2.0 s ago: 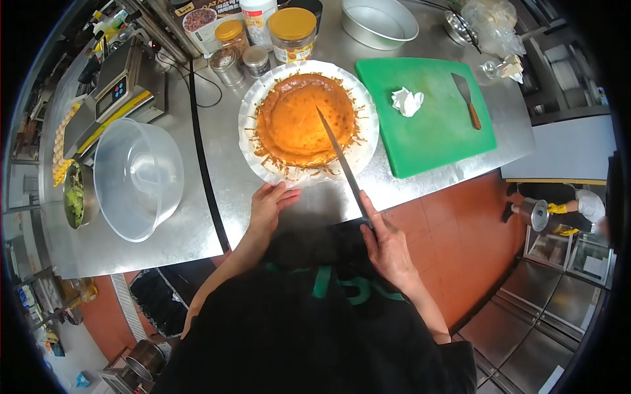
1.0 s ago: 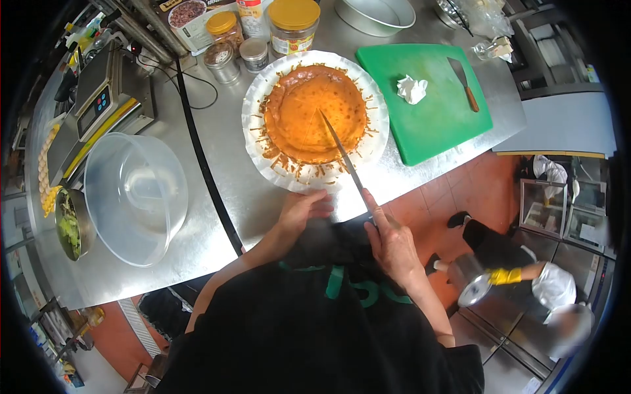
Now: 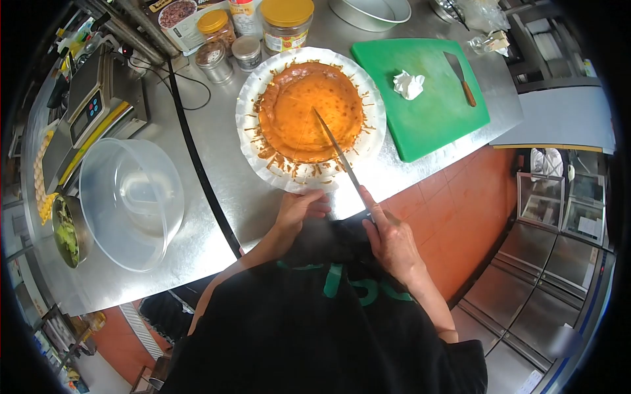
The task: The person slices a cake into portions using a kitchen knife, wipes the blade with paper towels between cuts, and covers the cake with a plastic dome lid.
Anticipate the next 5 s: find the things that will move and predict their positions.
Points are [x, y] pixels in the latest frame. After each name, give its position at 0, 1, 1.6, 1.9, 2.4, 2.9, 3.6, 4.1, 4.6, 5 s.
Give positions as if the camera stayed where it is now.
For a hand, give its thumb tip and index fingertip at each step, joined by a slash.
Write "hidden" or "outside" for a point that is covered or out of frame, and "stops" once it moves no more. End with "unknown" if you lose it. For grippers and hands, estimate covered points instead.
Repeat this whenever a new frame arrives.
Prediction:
large kitchen knife with black handle: [348, 169] [344, 166] [342, 170] [342, 168] [348, 177] [389, 250] [484, 184] [476, 130] [420, 188] [275, 375]
white paper towel: [408, 85] [408, 85] [408, 85] [408, 85] [408, 85] [408, 85] [416, 85] [457, 104] [389, 186] [258, 375]
left hand: [321, 190]/[323, 192] [321, 190]/[322, 194] [322, 191]/[323, 195] [329, 183]/[326, 176] [336, 164]/[339, 163] [341, 168]/[345, 166] [414, 93]/[422, 89] [450, 84]/[458, 89] [403, 202]/[390, 169] [264, 386]/[261, 368]
right hand: [370, 224]/[368, 187] [369, 229]/[362, 184] [358, 218]/[353, 184] [361, 221]/[353, 183] [362, 223]/[356, 186] [404, 293]/[404, 263] [482, 220]/[491, 197] [497, 155]/[476, 134] [458, 218]/[435, 187] [321, 376]/[291, 371]

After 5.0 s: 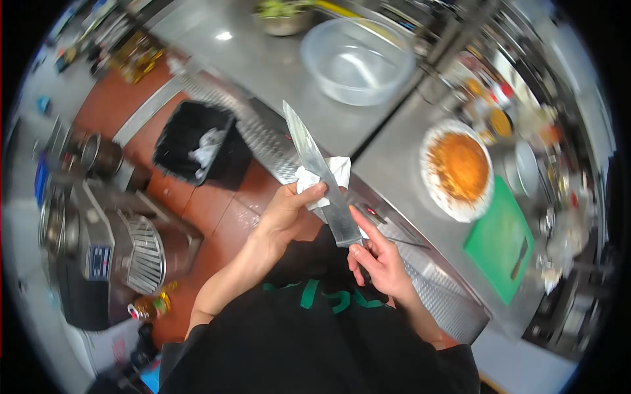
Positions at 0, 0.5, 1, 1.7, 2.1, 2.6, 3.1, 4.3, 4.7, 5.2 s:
large kitchen knife with black handle: [332, 199] [197, 175] [147, 93] [144, 108] [149, 104] [139, 92] [140, 98] [420, 275] [458, 298] [472, 258]
white paper towel: [317, 182] [166, 138] [157, 114] [138, 105] [123, 106] [118, 93] [138, 84] hidden hidden hidden
left hand: [324, 186]/[331, 183] [158, 140]/[168, 136] [155, 114]/[162, 109] [133, 108]/[139, 104] [120, 111]/[121, 104] [117, 102]/[116, 97] [134, 102]/[135, 96] [503, 39]/[504, 40] [547, 60]/[543, 48] [523, 89]/[520, 88]
right hand: [353, 253]/[353, 212] [218, 197]/[213, 175] [169, 106]/[154, 94] [150, 130]/[141, 115] [149, 124]/[149, 108] [141, 109]/[140, 94] [147, 111]/[140, 99] [402, 268]/[431, 274] [431, 284]/[448, 301] [459, 253]/[472, 263]

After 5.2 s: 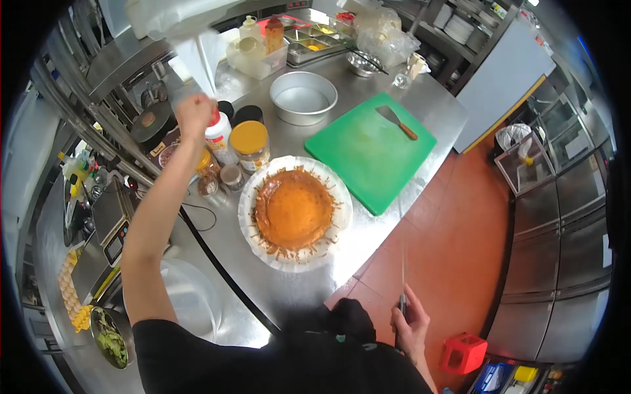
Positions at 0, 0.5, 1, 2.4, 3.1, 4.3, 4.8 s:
large kitchen knife with black handle: [403, 288] [409, 273] [381, 333] outside outside outside [411, 354]
white paper towel: [198, 65] [331, 220] [388, 316] outside outside outside outside
left hand: [211, 102]/[211, 105] [362, 288]/[366, 268] [380, 380]/[384, 358] outside outside outside outside
right hand: [395, 309]/[408, 285] [437, 309]/[423, 282] [435, 329]/[403, 334] outside outside outside [405, 366]/[408, 346]

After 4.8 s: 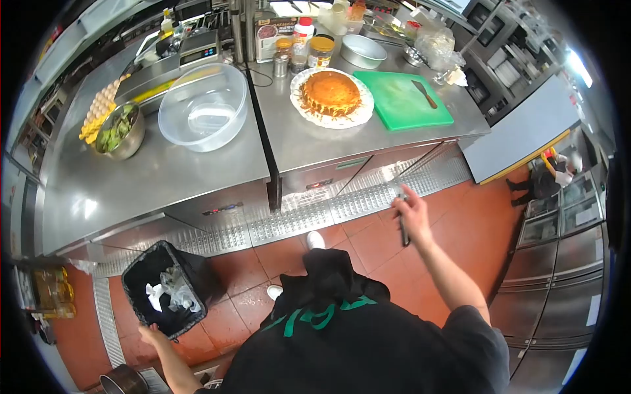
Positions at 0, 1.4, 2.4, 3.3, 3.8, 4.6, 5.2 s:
large kitchen knife with black handle: [401, 205] [414, 93] stops
left hand: [138, 320]/[143, 321] [309, 98]/[309, 100] [294, 103]/[293, 107] [293, 103]/[293, 106] [301, 104]/[298, 110] [297, 97]/[299, 103] [296, 107]/[298, 109]
right hand: [396, 200]/[400, 185] [369, 92]/[369, 94] [367, 100]/[367, 102] [370, 102]/[371, 104] [349, 67]/[353, 73] [348, 78]/[349, 79] [342, 82]/[344, 82]

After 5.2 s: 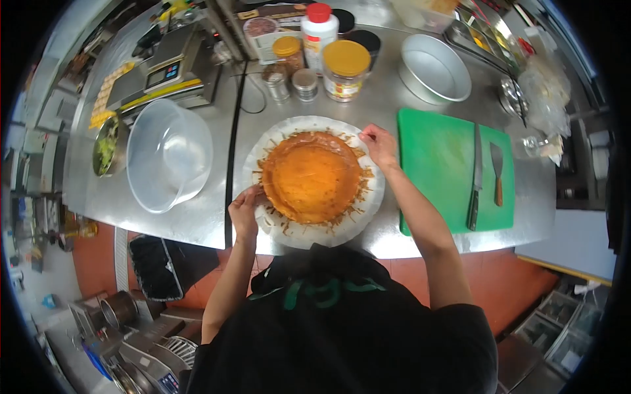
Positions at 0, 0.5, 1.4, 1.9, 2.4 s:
round cake on white paper-lined tray: [312, 178] [311, 179] [266, 213] stops
clear plastic dome lid with white handles: [169, 155] [169, 155] [218, 122] [315, 168] [322, 173]
left hand: [254, 189]/[260, 187] [253, 207]/[258, 207] [82, 248]/[83, 235] [234, 190]/[241, 188] [249, 202]/[254, 200]
right hand: [361, 135]/[365, 136] [373, 157]/[380, 154] [352, 127]/[323, 127] [370, 183]/[371, 176] [387, 184]/[386, 181]

